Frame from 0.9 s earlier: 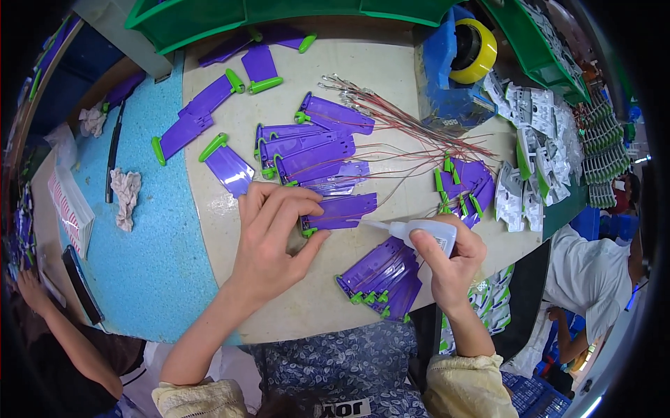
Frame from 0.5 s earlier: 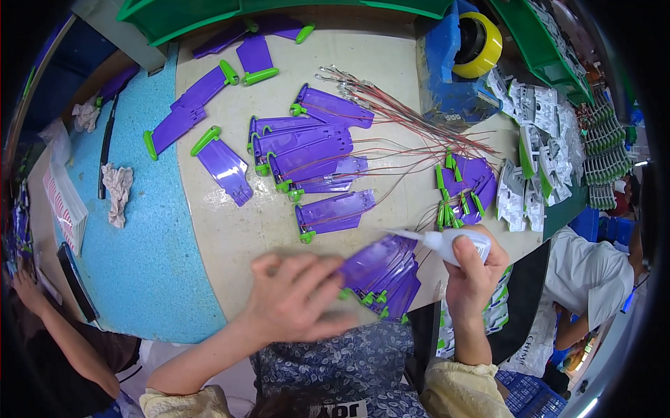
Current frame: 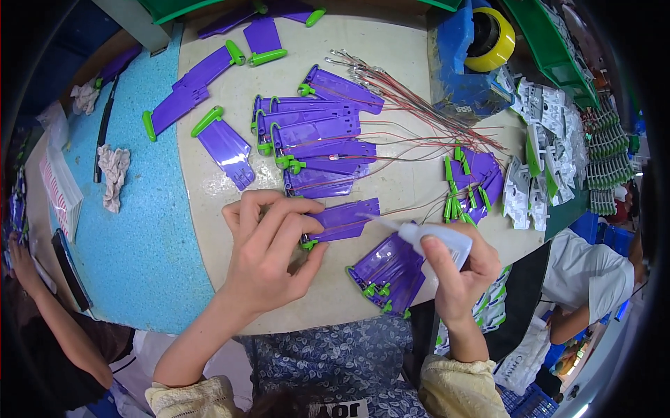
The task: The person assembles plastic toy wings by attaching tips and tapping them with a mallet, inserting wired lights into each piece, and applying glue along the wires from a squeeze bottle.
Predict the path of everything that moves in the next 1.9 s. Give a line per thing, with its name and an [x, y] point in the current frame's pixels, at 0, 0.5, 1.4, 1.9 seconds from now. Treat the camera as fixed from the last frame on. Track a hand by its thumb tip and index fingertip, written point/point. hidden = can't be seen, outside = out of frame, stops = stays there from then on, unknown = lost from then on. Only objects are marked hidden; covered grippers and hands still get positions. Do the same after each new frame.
white squeeze glue bottle: [440, 242] [447, 261] [441, 269] [464, 275]
purple wing with green tip and wire: [340, 220] [329, 189] stops
purple wing with green tip and wire: [381, 260] [351, 237] [338, 209] [338, 209]
purple wing with green tip and wire: hidden [370, 252] [354, 246] [357, 242]
left hand: [313, 244]/[312, 232] [325, 265]/[316, 253] [334, 269]/[326, 265] [370, 326]/[357, 300]
right hand: [414, 241]/[423, 231] [431, 257]/[434, 251] [419, 269]/[428, 259] [451, 269]/[455, 264]

